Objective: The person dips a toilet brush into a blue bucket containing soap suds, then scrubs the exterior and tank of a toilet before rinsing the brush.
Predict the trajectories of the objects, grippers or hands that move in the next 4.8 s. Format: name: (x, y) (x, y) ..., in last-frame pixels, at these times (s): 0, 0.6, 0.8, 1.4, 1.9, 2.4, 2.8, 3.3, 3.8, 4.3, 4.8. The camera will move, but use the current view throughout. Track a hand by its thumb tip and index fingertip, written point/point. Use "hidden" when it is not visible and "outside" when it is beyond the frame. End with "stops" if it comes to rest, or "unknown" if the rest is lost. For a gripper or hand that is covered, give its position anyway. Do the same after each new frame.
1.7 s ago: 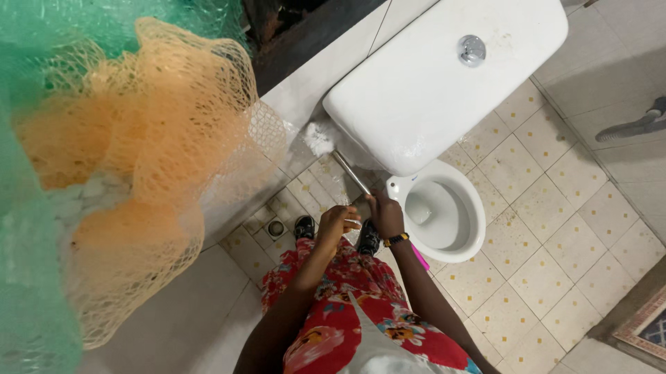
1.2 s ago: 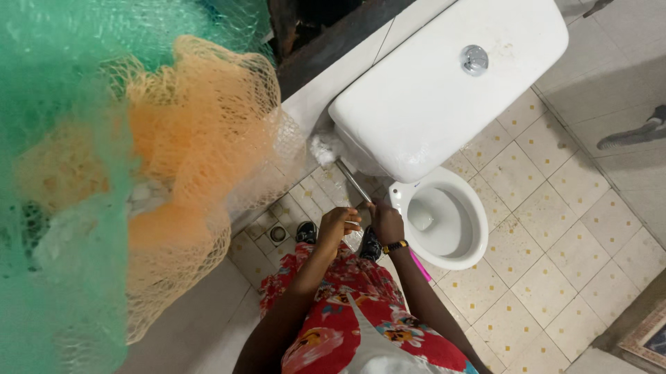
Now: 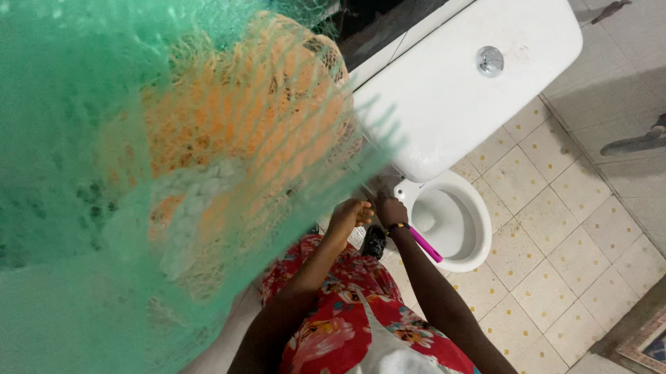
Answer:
toilet brush with white bristles and pink grip: (377, 201) (401, 213) (406, 210) (409, 217) (398, 223) (413, 220) (423, 215) (429, 216) (429, 210) (431, 208) (417, 203)
left hand: (360, 207)/(367, 210) (366, 204)/(375, 208) (366, 203)/(374, 208) (378, 209)/(386, 214) (373, 197)/(374, 194) (374, 202)/(377, 201) (373, 215)/(377, 211) (374, 212)/(380, 207) (377, 213)/(384, 210) (366, 211)/(373, 209) (356, 214)/(360, 209)
right hand: (379, 205)/(382, 205) (395, 207)/(398, 203) (404, 211)/(407, 203) (406, 215)/(410, 208) (397, 221)/(400, 212) (389, 206)/(395, 203) (406, 207)/(412, 201) (411, 208)/(413, 200) (408, 203)/(410, 193) (407, 202)/(409, 192) (394, 197)/(396, 186)

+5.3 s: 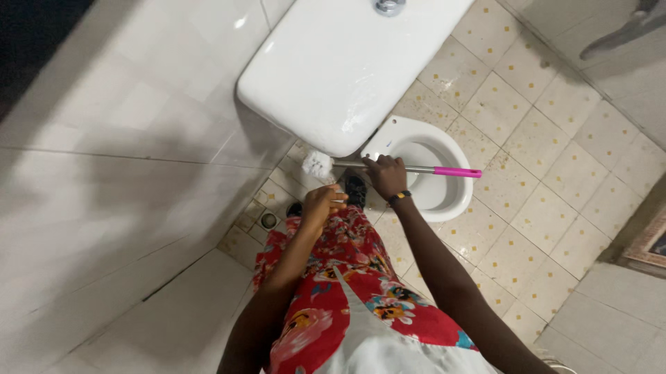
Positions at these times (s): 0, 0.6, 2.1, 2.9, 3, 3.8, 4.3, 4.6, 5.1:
toilet brush with white bristles and pink grip: (392, 167) (391, 166) (344, 181) (349, 187) (351, 184) (381, 208) (379, 199) (391, 197) (397, 199)
left hand: (331, 192)/(335, 186) (319, 175)/(333, 180) (316, 193)/(323, 195) (324, 196)/(331, 199) (323, 195)/(331, 198) (336, 203)/(342, 207) (345, 199)/(352, 202) (341, 200)/(347, 203) (352, 210)/(358, 211)
right hand: (362, 169)/(362, 159) (375, 171)/(374, 159) (334, 178)/(336, 165) (337, 186)/(343, 179) (346, 188)/(349, 175) (359, 197)/(360, 187) (360, 190)/(364, 183) (382, 194)/(385, 184) (383, 195)/(387, 185)

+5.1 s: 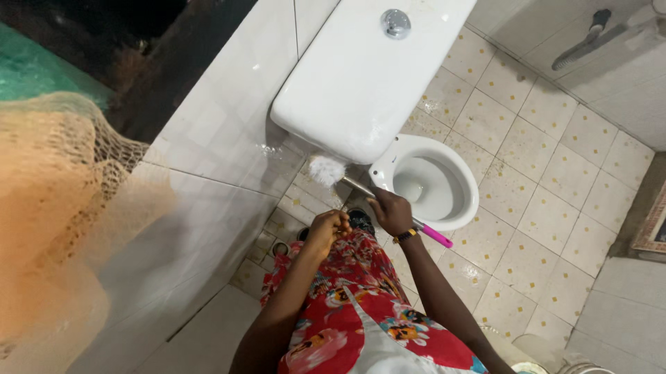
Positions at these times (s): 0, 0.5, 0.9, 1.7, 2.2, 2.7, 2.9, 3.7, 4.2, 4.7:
toilet brush with white bristles and pink grip: (382, 203) (379, 197) (420, 210) (402, 207) (401, 211) (407, 218) (369, 197) (377, 206) (363, 185) (360, 184)
left hand: (339, 217)/(345, 218) (339, 214)/(345, 216) (348, 214)/(355, 217) (353, 209)/(358, 213) (347, 210)/(351, 213) (338, 208)/(344, 209) (337, 210)/(343, 210) (332, 208)/(339, 209) (329, 209)/(336, 209) (320, 209)/(327, 210)
right hand: (369, 200)/(371, 190) (366, 194)/(367, 183) (401, 205)/(404, 193) (384, 202)/(385, 189) (382, 206)/(384, 195) (387, 212)/(391, 201) (354, 191)/(355, 180) (353, 195)/(356, 186) (341, 179)/(342, 169) (353, 178)/(358, 179)

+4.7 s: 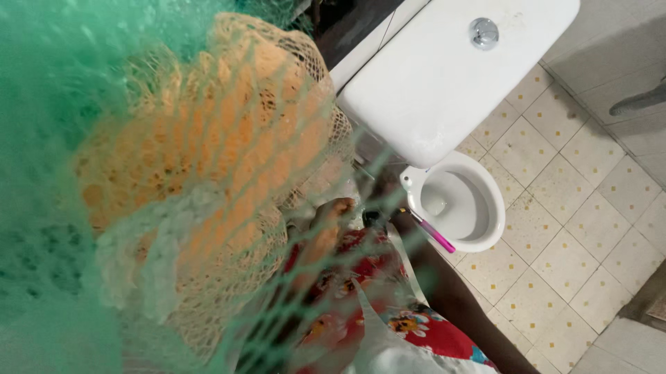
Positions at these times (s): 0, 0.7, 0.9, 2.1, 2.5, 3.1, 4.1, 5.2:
toilet brush with white bristles and pink grip: (387, 191) (386, 192) (376, 186) (396, 217) (392, 213) (400, 218) (366, 203) (370, 229)
left hand: (345, 206)/(352, 208) (340, 202)/(347, 203) (340, 200)/(347, 199) (341, 197)/(351, 199) (352, 199)/(359, 204) (345, 205)/(349, 204) (327, 200)/(333, 202) (299, 198)/(304, 200)
right hand: (382, 183)/(386, 185) (369, 186)/(372, 175) (359, 177)/(363, 169) (378, 207)/(382, 198) (372, 202)/(376, 194) (379, 208)/(380, 196) (350, 193)/(355, 182) (353, 209)/(361, 205)

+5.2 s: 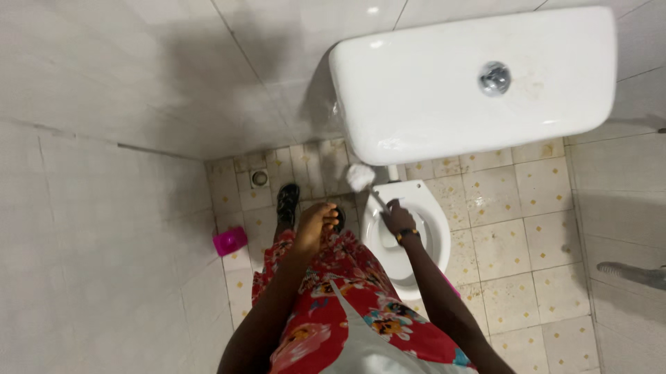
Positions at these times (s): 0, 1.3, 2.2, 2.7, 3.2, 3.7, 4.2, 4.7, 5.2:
toilet brush with white bristles and pink grip: (402, 230) (398, 198) (422, 222) (403, 217) (407, 199) (424, 201) (404, 231) (399, 226) (382, 220)
left hand: (327, 205)/(332, 207) (358, 211)/(370, 211) (363, 216)/(376, 217) (367, 226)/(378, 231) (355, 227)/(366, 225) (362, 223)/(374, 223) (369, 210)/(379, 202) (369, 196)/(375, 206) (356, 200)/(362, 204)
right hand: (381, 210)/(389, 206) (380, 192)/(372, 166) (409, 218)/(418, 215) (389, 217)/(396, 214) (398, 186)/(401, 195) (422, 192)/(418, 203) (389, 232)/(381, 204) (409, 240)/(403, 219) (401, 237)/(394, 219)

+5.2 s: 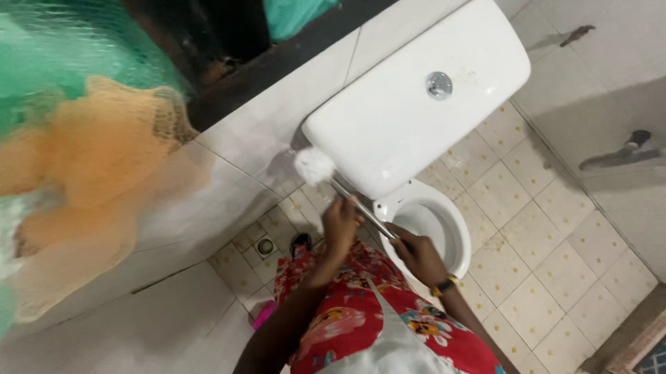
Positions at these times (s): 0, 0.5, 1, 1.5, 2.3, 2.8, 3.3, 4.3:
toilet brush with white bristles and pink grip: (377, 223) (372, 216) (377, 217) (392, 224) (372, 214) (383, 197) (395, 210) (375, 210)
left hand: (354, 201)/(358, 206) (341, 189)/(346, 195) (349, 190)/(352, 197) (362, 192)/(365, 205) (349, 185)/(350, 192) (358, 171)/(359, 180) (369, 184)/(369, 192) (352, 186)/(355, 193)
right hand: (394, 243)/(389, 225) (384, 226)/(376, 211) (390, 230)/(383, 212) (402, 236)/(396, 218) (380, 227)/(377, 210) (394, 212)/(390, 195) (408, 223)/(401, 206) (390, 226)/(384, 206)

